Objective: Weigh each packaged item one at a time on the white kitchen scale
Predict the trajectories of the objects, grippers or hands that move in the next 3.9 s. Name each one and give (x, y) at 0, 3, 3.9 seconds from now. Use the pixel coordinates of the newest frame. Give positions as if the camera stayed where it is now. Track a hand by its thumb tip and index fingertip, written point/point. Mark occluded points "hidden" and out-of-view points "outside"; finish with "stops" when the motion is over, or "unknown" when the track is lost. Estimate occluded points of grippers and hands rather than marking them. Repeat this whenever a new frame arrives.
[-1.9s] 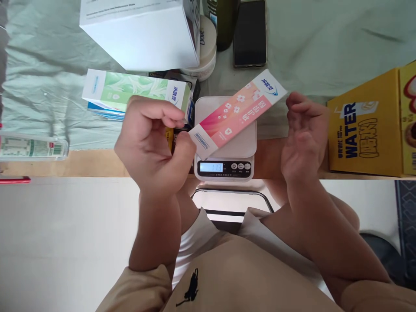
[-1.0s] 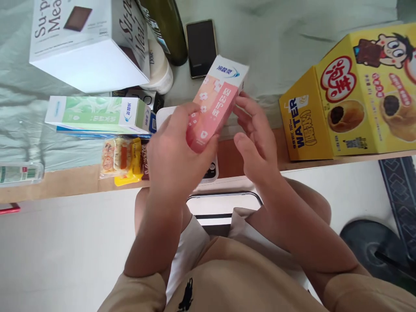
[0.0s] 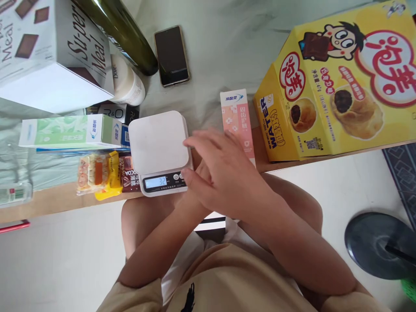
green toothpaste box: (70, 132) (70, 132) (182, 127)
right hand: (185, 168)/(179, 148) (192, 118)/(183, 109) (177, 140)/(178, 128)

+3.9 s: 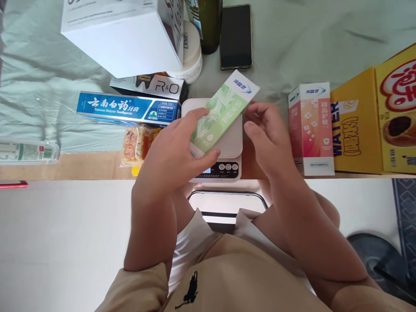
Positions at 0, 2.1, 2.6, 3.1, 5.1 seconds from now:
green toothpaste box: (222, 114) hidden (337, 120) stops
blue Yunnan Baiyao toothpaste box: (128, 108) (128, 108) (128, 108) (128, 108) (202, 123)

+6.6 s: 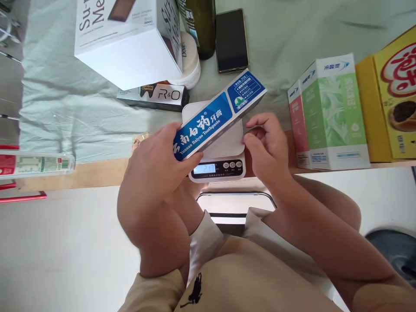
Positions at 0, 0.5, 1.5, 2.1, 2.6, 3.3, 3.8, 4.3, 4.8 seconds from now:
blue Yunnan Baiyao toothpaste box: (218, 117) (269, 105) (288, 120) (285, 118) stops
silver and black R&O toothpaste box: (153, 95) (153, 95) (153, 95) (153, 95) (153, 95) (151, 101) (131, 113) (149, 106) (218, 116)
left hand: (194, 152)/(185, 134) (262, 152)/(251, 142) (293, 172)/(275, 123) (288, 170)/(278, 123) (230, 146)/(229, 122) (106, 97)/(117, 99) (71, 106)/(101, 116) (121, 131)/(149, 146) (112, 127)/(143, 143)
right hand: (243, 137)/(243, 128) (266, 150)/(265, 112) (300, 253)/(275, 256) unknown

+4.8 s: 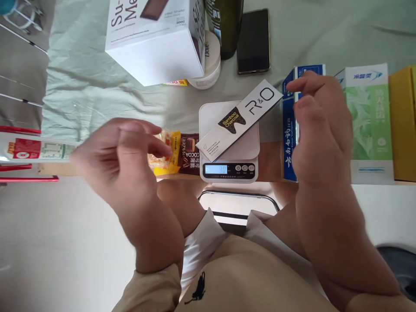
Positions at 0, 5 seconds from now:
clear-wrapped pastry snack: (162, 146) (145, 141)
left hand: (142, 124)/(168, 141) (156, 146)/(144, 127)
right hand: (291, 106)/(276, 94) (227, 154)/(220, 123)

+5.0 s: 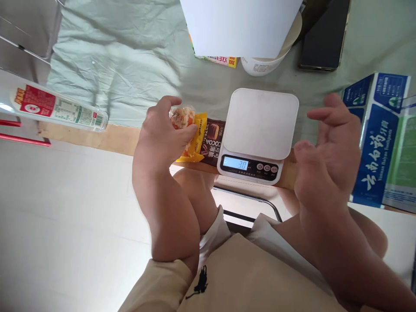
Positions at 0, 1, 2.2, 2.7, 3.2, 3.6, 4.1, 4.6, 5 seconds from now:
clear-wrapped pastry snack: (182, 119) (279, 131) (289, 122) (329, 157) (332, 148) (311, 153) stops
yellow soap packet: (195, 140) (195, 140) (195, 140) (195, 140) (195, 140) (195, 140) (195, 124) (279, 117) (275, 130)
left hand: (187, 128)/(178, 103) (274, 129)/(277, 73) (280, 140)/(286, 119) (327, 180)/(330, 159) (318, 162)/(326, 165) (219, 122)/(215, 101) (196, 126)/(194, 103) (282, 124)/(277, 112) (226, 86)/(224, 94)
right hand: (293, 152)/(310, 113) (295, 141)/(304, 117) (398, 160)/outside unknown

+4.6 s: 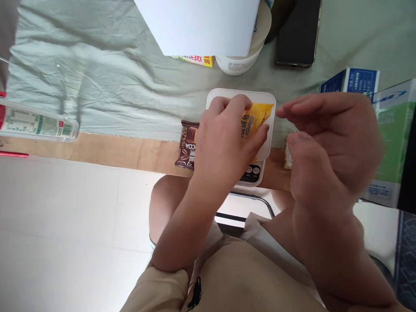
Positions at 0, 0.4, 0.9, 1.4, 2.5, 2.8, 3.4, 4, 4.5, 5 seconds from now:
yellow soap packet: (255, 120) (247, 135) (247, 135) (247, 135) (248, 137) (314, 134) (292, 137) (275, 135) (273, 138) (273, 138)
brown cocoa biscuit packet: (188, 145) (188, 145) (188, 145) (188, 145) (188, 145) (188, 145) (188, 145) (179, 146) (170, 143) (220, 121)
left hand: (259, 126)/(252, 114) (188, 90)/(187, 99) (219, 101)/(212, 111) (213, 105)/(214, 110) (211, 116)/(218, 117) (211, 117)/(214, 117) (194, 120)/(188, 115) (184, 138)/(183, 117) (172, 134)/(173, 116) (224, 105)/(222, 94)
right hand: (284, 146)/(285, 114) (292, 141)/(294, 116) (290, 137)/(289, 117) (286, 139)/(285, 118) (265, 139)/(259, 125) (326, 143)/(319, 127) (306, 140)/(293, 129) (285, 141)/(272, 133) (283, 157)/(275, 154) (237, 140)/(228, 124)

